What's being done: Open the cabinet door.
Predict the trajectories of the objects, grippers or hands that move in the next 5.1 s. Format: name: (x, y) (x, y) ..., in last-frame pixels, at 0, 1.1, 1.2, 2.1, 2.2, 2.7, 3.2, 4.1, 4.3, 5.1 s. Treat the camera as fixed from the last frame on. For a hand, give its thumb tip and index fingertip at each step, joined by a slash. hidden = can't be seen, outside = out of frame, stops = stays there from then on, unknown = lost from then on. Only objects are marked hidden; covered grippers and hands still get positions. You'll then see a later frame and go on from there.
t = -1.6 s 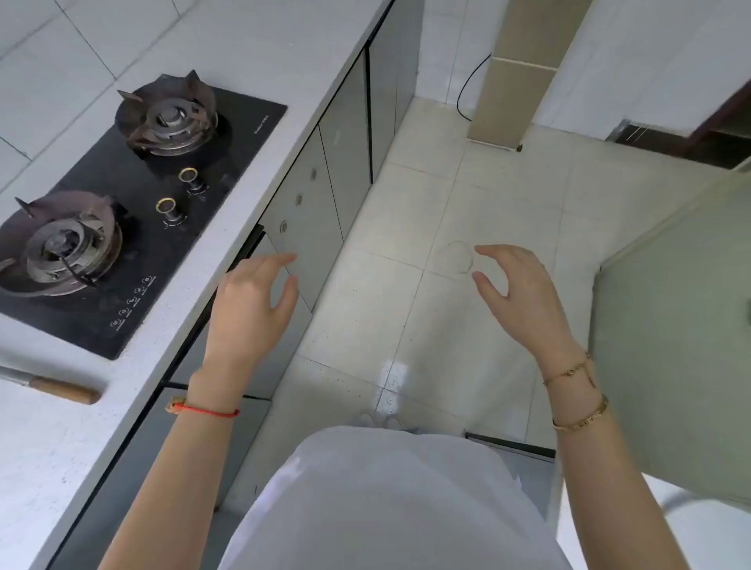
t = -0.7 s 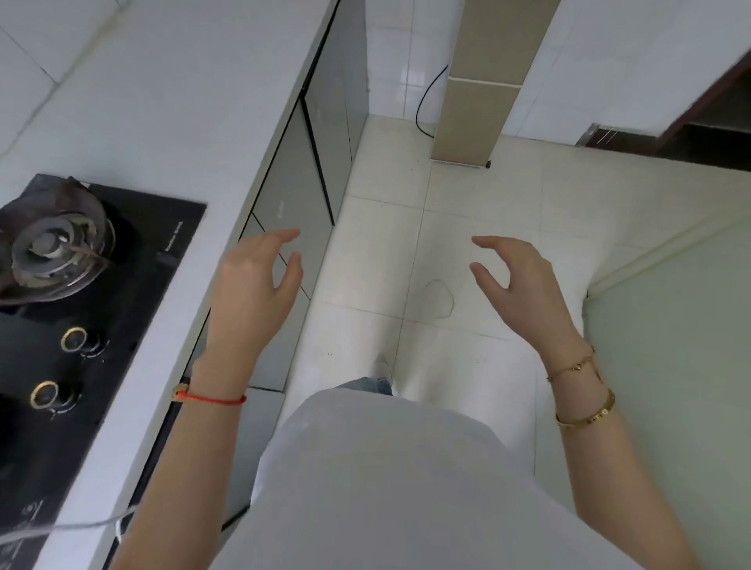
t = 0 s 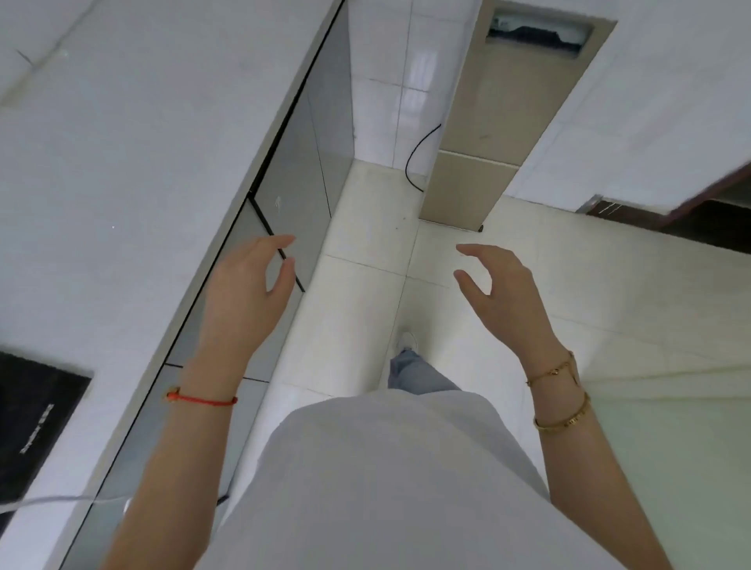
grey cabinet door with black trim: (268, 329) (268, 329) (268, 329) (268, 329) (268, 329) (268, 329) (268, 329) (249, 290) (261, 295) (280, 305)
left hand: (285, 261)/(287, 241) (195, 125)/(181, 114) (187, 130)/(172, 120) (307, 151)/(288, 153) (307, 158)/(289, 160) (301, 228)/(287, 230) (273, 237)/(259, 235) (257, 232)/(241, 217) (270, 238)/(258, 224) (326, 262)/(313, 272)
right hand: (459, 274)/(459, 251) (276, 55)/(260, 48) (264, 56)/(246, 50) (293, 69)/(274, 73) (298, 82)/(280, 85) (303, 169)/(289, 171) (283, 198)/(269, 192) (281, 211)/(265, 202) (288, 222)/(270, 214) (336, 251)/(315, 248)

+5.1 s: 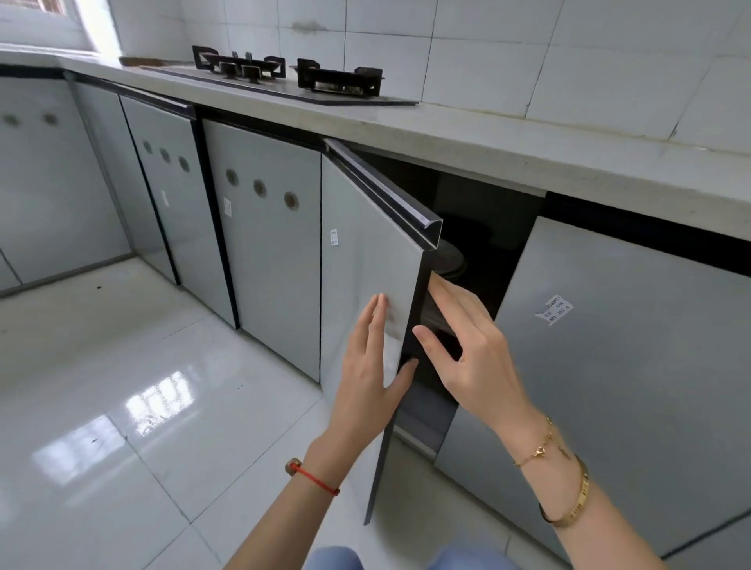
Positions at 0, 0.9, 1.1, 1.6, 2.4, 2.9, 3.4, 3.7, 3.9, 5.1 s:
grey cabinet door with black trim: (367, 320) (282, 327) (263, 316) (247, 304) (250, 289) stops
grey cabinet door with black trim: (598, 382) (598, 382) (598, 382) (598, 382) (598, 382) (598, 382) (637, 393) (616, 435) (629, 468) outside
left hand: (415, 357)/(384, 296) (230, 356)/(219, 327) (192, 344)/(183, 318) (146, 324)/(113, 289) (364, 324)/(361, 289) (519, 294)/(510, 256) (512, 314)/(510, 277) (504, 371)/(518, 325) (515, 417)/(540, 381) unknown
right hand: (417, 326)/(427, 278) (227, 327)/(225, 258) (183, 319)/(173, 246) (131, 295)/(115, 238) (420, 291)/(426, 250) (536, 261)/(555, 217) (526, 275)/(551, 235) (533, 326)/(566, 281) (559, 376)/(600, 329) unknown

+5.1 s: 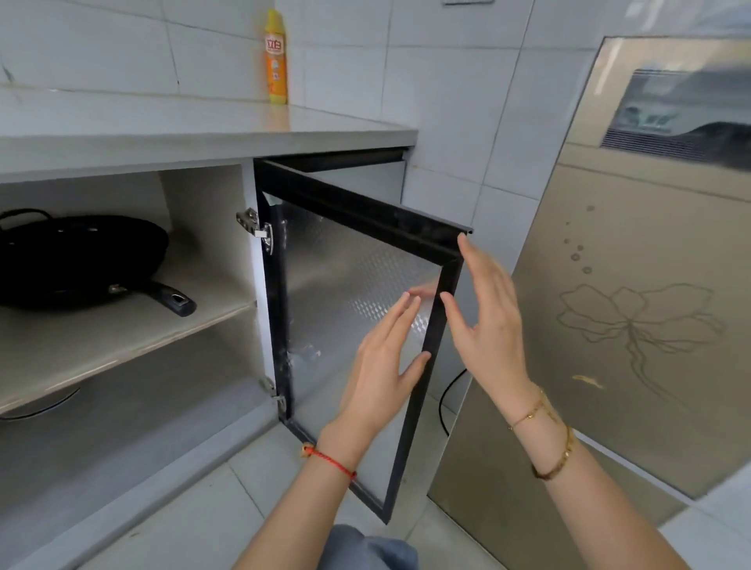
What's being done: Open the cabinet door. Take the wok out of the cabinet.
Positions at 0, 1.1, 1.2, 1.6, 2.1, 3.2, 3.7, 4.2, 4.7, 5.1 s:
grey cabinet door with black trim: (352, 329) (363, 313) stops
black wok with long handle: (73, 261) (73, 261) (73, 261) (73, 261) (63, 247) (70, 283) (76, 282) (74, 302) outside hidden
left hand: (429, 352)/(418, 296) (238, 389)/(234, 344) (177, 407)/(169, 359) (41, 386)/(27, 353) (113, 282)/(106, 289) (148, 347)/(138, 344) (151, 359)/(152, 355) (195, 409)/(196, 402) unknown
right hand: (447, 291)/(465, 240) (339, 334)/(342, 289) (298, 345)/(299, 299) (168, 336)/(167, 299) (139, 298)/(149, 277) (130, 375)/(151, 376) (140, 391)/(143, 390) (192, 469)/(185, 462) unknown

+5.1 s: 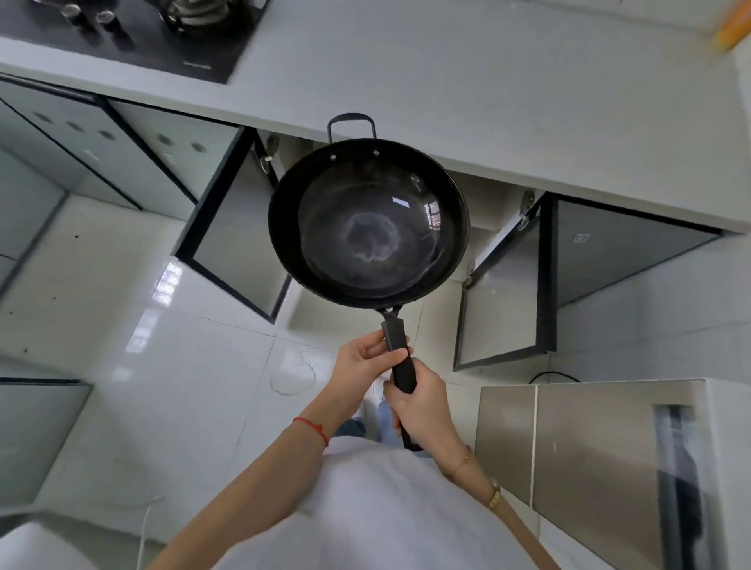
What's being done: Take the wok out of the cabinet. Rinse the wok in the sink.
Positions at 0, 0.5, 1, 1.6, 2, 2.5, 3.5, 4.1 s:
black wok with long handle: (368, 223) (241, 200) outside outside outside outside outside outside
left hand: (405, 354)/(404, 332) (351, 311)/(338, 290) (157, 303)/(143, 291) outside outside outside outside outside
right hand: (386, 380)/(388, 373) (351, 345)/(350, 340) (182, 331)/(179, 328) outside outside outside outside outside

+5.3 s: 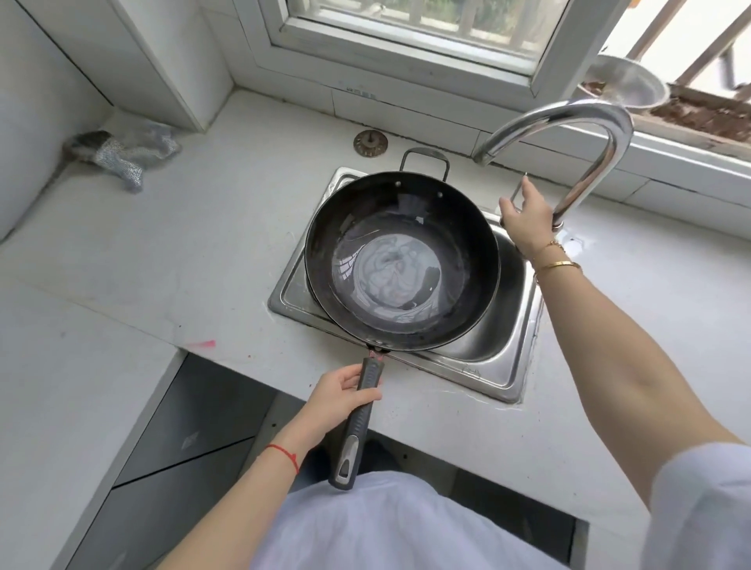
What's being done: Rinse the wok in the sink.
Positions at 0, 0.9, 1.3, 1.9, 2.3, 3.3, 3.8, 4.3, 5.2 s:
black wok with long handle: (401, 261) (399, 265) (391, 266) (387, 266) (386, 272) (375, 268) (382, 254) (350, 248) (346, 227)
chrome faucet lever: (519, 195) (492, 220) stops
left hand: (382, 395)/(380, 369) (374, 386)/(376, 371) (373, 380)/(377, 374) (372, 388)/(378, 384) (377, 390)/(386, 388) (381, 388)/(391, 385) (388, 394)/(394, 384) (364, 382)/(381, 375) (372, 373)/(371, 367)
right hand: (504, 198)/(527, 179) (439, 340)/(446, 334) (345, 405)/(353, 416) (346, 402)/(339, 417) (356, 407)/(342, 424) (362, 424)/(351, 436) (366, 426)/(360, 438) (340, 419)/(338, 435) (348, 402)/(347, 413)

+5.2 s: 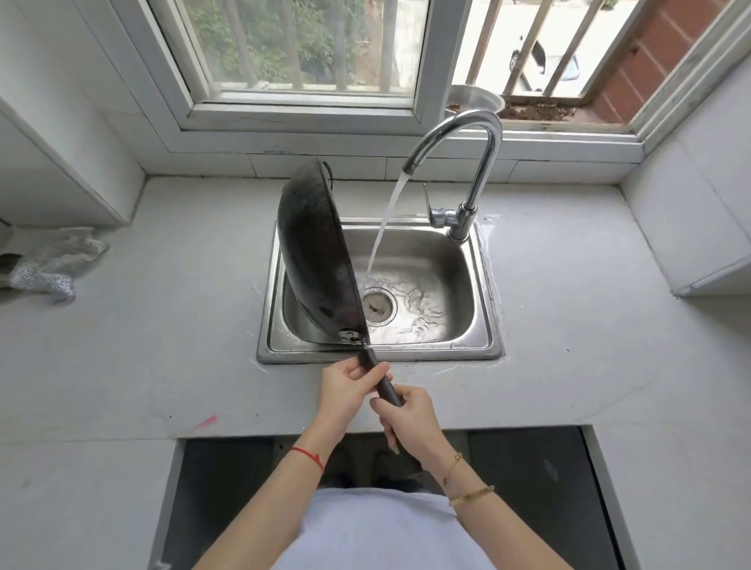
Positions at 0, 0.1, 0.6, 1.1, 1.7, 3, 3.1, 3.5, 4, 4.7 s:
black wok with long handle: (320, 253) (322, 251) (342, 251) (371, 263) (376, 260) (368, 247) (368, 247) (369, 252) (370, 257) (372, 262)
left hand: (387, 367)/(383, 363) (386, 366)/(382, 364) (389, 366)/(388, 362) (407, 370)/(399, 365) (405, 364)/(397, 357) (396, 353)/(394, 349) (396, 353)/(394, 349) (395, 358)/(393, 354) (396, 364)/(394, 360) (398, 367)/(397, 363)
right hand: (376, 402)/(379, 412) (371, 402)/(377, 411) (371, 398)/(381, 411) (390, 404)/(392, 411) (388, 400)/(388, 411) (376, 372)/(378, 395) (375, 373)/(376, 395) (375, 377)/(376, 401) (378, 384)/(379, 402) (381, 388)/(382, 404)

